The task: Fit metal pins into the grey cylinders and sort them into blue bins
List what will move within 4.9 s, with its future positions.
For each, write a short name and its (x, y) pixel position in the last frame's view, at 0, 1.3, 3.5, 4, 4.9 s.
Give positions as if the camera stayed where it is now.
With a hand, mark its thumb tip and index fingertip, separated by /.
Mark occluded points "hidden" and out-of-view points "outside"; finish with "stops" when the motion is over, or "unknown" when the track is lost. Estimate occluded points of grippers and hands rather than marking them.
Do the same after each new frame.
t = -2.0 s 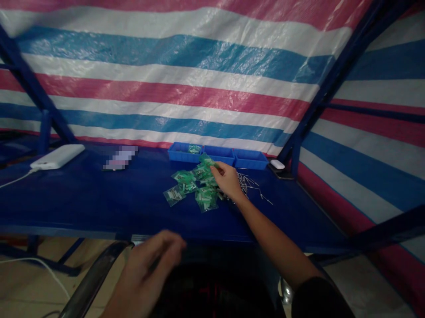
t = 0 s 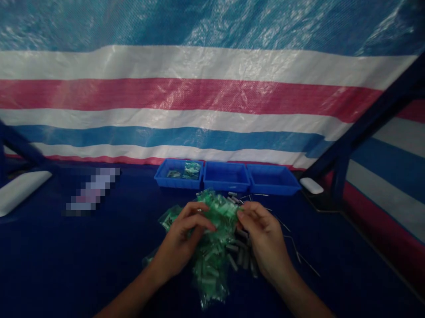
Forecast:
small green plastic bag of parts: (222, 211) (193, 175) (190, 175) (190, 175) hidden
left hand: (209, 225)/(214, 232) (195, 168)/(193, 175) (198, 208)/(195, 211) (195, 207)/(192, 211) (221, 233)/(224, 226)
right hand: (239, 213)/(241, 212) (229, 220)/(223, 225) unknown

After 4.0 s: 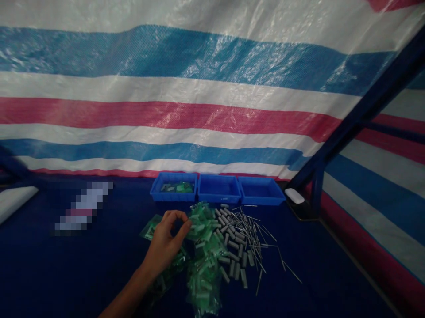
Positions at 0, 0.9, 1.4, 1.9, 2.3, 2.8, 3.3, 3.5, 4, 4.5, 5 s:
small green plastic bag of parts: hidden (221, 232) (218, 238) (222, 238) (216, 233) (221, 230) (222, 247) (225, 242) (225, 241) (217, 244) (222, 246)
left hand: (189, 221)/(186, 225) (213, 246)/(216, 239) (215, 244)/(210, 238) (210, 238)/(213, 223) (200, 225)/(215, 225) (216, 237)/(215, 228) (208, 248)/(217, 254) (212, 249)/(218, 256) (214, 247)/(217, 241) (214, 247)/(216, 251) (215, 250)/(217, 246)

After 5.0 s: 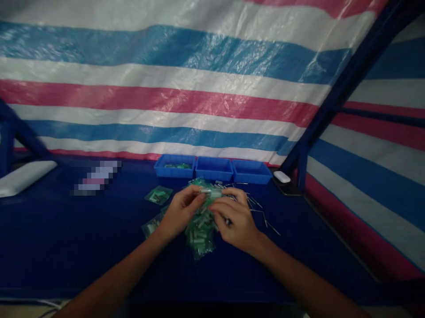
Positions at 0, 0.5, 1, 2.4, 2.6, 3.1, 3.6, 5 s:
small green plastic bag of parts: (211, 193) (210, 170) (205, 182) hidden hidden hidden hidden hidden
small green plastic bag of parts: hidden hidden hidden (197, 187) (197, 187) (201, 189) (216, 195) (221, 187)
left hand: (205, 195)/(207, 196) (201, 174)/(205, 172) (203, 187)/(205, 183) (198, 193)/(193, 184) (189, 190)/(191, 180) (199, 196)/(202, 196) (209, 190)/(214, 191) (210, 193)/(213, 194)
right hand: (216, 211)/(209, 209) (215, 174)/(216, 171) (216, 194)/(207, 187) (219, 186)/(215, 183) (218, 188)/(214, 185) (218, 188)/(214, 185) (219, 181)/(216, 189) (227, 181)/(223, 184)

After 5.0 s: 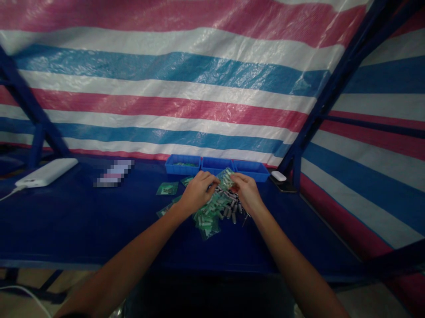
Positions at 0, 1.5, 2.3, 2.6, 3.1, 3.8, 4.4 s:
small green plastic bag of parts: (225, 179) (196, 163) hidden hidden hidden hidden hidden
small green plastic bag of parts: hidden (202, 182) (205, 181) (210, 176) (224, 180) (224, 178) (193, 162)
left hand: (217, 184)/(219, 186) (194, 161)/(193, 168) (203, 182)/(204, 179) (209, 174)/(213, 171) (219, 182)/(222, 185) (217, 184)/(219, 179) (188, 161)/(195, 169)
right hand: (231, 174)/(227, 178) (223, 182)/(219, 170) (221, 187)/(219, 184) (225, 176)/(216, 186) (228, 178)/(227, 175) (225, 178)/(220, 183) (221, 182)/(220, 171)

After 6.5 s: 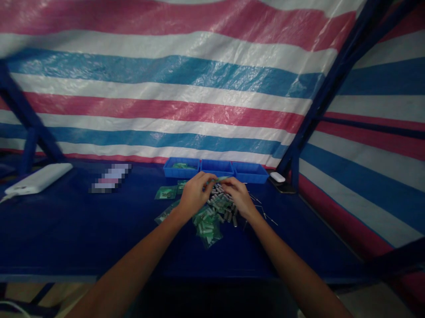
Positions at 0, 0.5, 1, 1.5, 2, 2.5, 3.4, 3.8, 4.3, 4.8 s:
small green plastic bag of parts: (221, 180) (223, 177) (217, 185) (218, 180) (223, 182) (187, 158) hidden hidden hidden hidden
small green plastic bag of parts: hidden hidden hidden hidden hidden hidden (216, 205) (213, 204) (212, 200) (213, 190)
left hand: (214, 182)/(217, 180) (209, 183)/(216, 185) (212, 181)/(212, 180) (211, 181)/(209, 181) (214, 179)/(217, 190) (195, 162)/(195, 171) (189, 170)/(182, 164) (200, 174)/(197, 173) (210, 198)/(210, 189) (210, 192)/(210, 185)
right hand: (224, 183)/(220, 183) (225, 180)/(227, 180) (226, 186)/(220, 184) (231, 172)/(224, 179) (227, 180)/(228, 175) (225, 185)/(220, 182) (229, 189)/(223, 192) (219, 206)/(219, 199) (220, 200)/(214, 189) (221, 186)/(222, 180)

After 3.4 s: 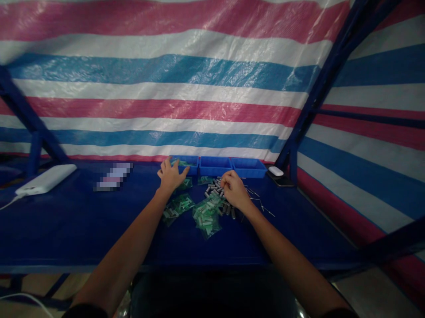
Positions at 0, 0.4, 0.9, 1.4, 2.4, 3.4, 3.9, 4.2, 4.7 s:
small green plastic bag of parts: (214, 201) (211, 200) (211, 196) (211, 186) (209, 181) (217, 178) (210, 178) (215, 181) (212, 182)
left hand: (187, 168)/(181, 163) (198, 172)/(195, 171) (208, 194)/(208, 186) (207, 189)/(208, 182) (205, 173)/(207, 183) (213, 185)/(216, 184) (208, 179)/(209, 179) (211, 185)/(219, 184) (211, 183)/(210, 183)
right hand: (226, 186)/(221, 188) (216, 202)/(217, 195) (218, 196)/(212, 186) (218, 182)/(219, 176) (218, 183)/(214, 185) (222, 178)/(224, 172) (218, 183)/(214, 184) (221, 175)/(218, 182) (222, 186)/(213, 185)

